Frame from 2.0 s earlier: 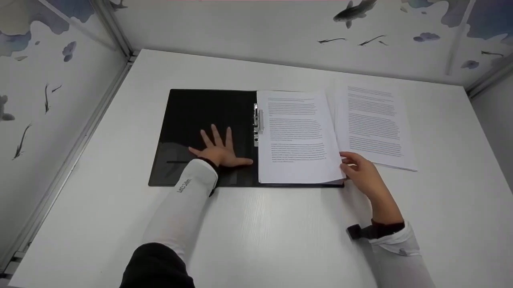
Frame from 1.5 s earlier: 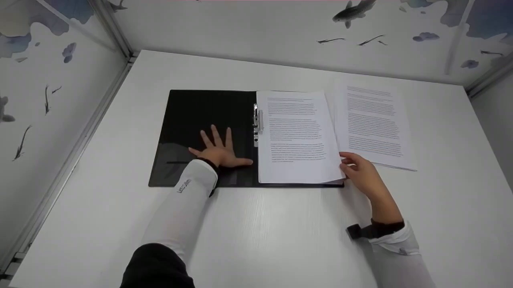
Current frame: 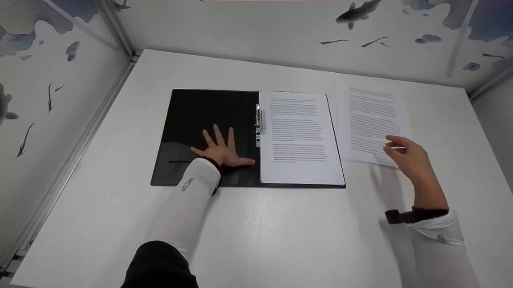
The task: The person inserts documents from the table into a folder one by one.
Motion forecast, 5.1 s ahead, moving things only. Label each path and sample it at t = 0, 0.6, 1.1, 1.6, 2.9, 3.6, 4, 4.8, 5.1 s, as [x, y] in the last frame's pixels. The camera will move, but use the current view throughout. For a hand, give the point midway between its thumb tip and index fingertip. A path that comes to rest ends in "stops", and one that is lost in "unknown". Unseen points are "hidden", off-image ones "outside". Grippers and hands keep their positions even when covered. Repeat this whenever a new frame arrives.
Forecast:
plain printed sheet: [375, 125] [375, 125] [375, 124] [376, 124] [384, 120] [401, 112] [396, 108] [357, 107] [338, 111]
right hand: [387, 142] [407, 145] [410, 157] [408, 161] [431, 153] [443, 155] [428, 155] [397, 149] [382, 150]

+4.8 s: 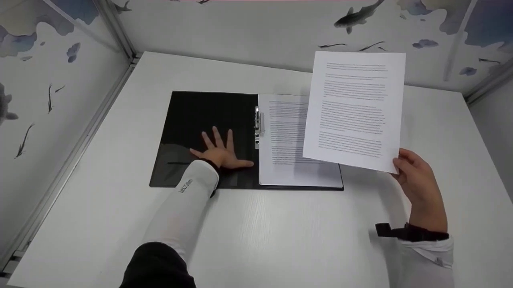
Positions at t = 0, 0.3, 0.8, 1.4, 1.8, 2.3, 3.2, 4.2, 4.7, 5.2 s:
plain printed sheet: [354, 110] [336, 114] [316, 123] [304, 132] [300, 133] [299, 134] [298, 135] stops
right hand: [394, 152] [379, 153] [362, 157] [350, 160] [346, 161] [345, 161] [344, 162] [346, 164] [349, 162] [373, 154]

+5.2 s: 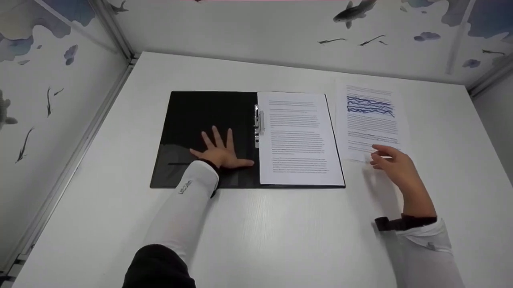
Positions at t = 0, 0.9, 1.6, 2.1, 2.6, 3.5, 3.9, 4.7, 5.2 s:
sheet with one blue scribbled block: [373, 124] [373, 124] [374, 124] [376, 125] [376, 125] [377, 126] [384, 123] [399, 109] [401, 97]
right hand: [375, 151] [416, 154] [409, 159] [414, 157] [417, 154] [428, 152] [437, 151] [447, 147] [435, 145]

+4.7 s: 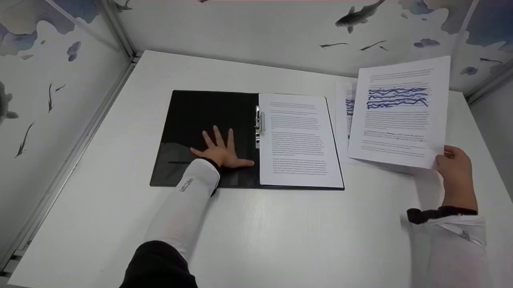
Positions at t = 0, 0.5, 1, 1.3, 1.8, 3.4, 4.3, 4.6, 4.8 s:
sheet with one blue scribbled block: [398, 114] [400, 102] [400, 103] [399, 103] [396, 102] [362, 114] [359, 116] stops
right hand: [444, 152] [432, 150] [434, 148] [435, 149] [434, 148] [404, 151] stops

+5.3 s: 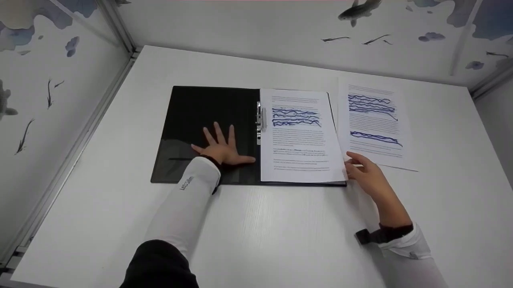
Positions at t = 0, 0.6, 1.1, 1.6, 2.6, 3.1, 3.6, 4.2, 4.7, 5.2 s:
sheet with two blue scribbled blocks: [374, 122] [374, 122] [374, 122] [374, 122] [376, 122] [378, 123] [376, 124] [377, 125] [385, 118] [400, 104]
right hand: [349, 159] [373, 147] [401, 138] [410, 151] [407, 157] [409, 157] [413, 155] [424, 155] [433, 153] [441, 149]

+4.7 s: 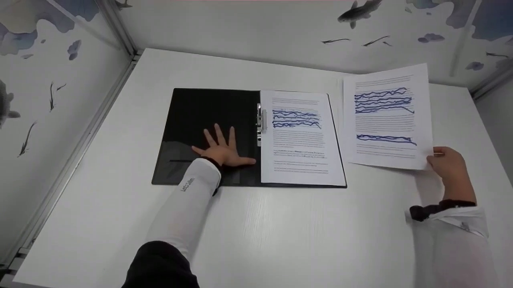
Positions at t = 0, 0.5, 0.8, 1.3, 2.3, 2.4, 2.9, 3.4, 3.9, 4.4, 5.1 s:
sheet with two blue scribbled blocks: [386, 119] [401, 105] [401, 104] [401, 104] [349, 124] stops
right hand: [435, 154] [443, 150] [443, 151] [442, 149] [397, 154] stops

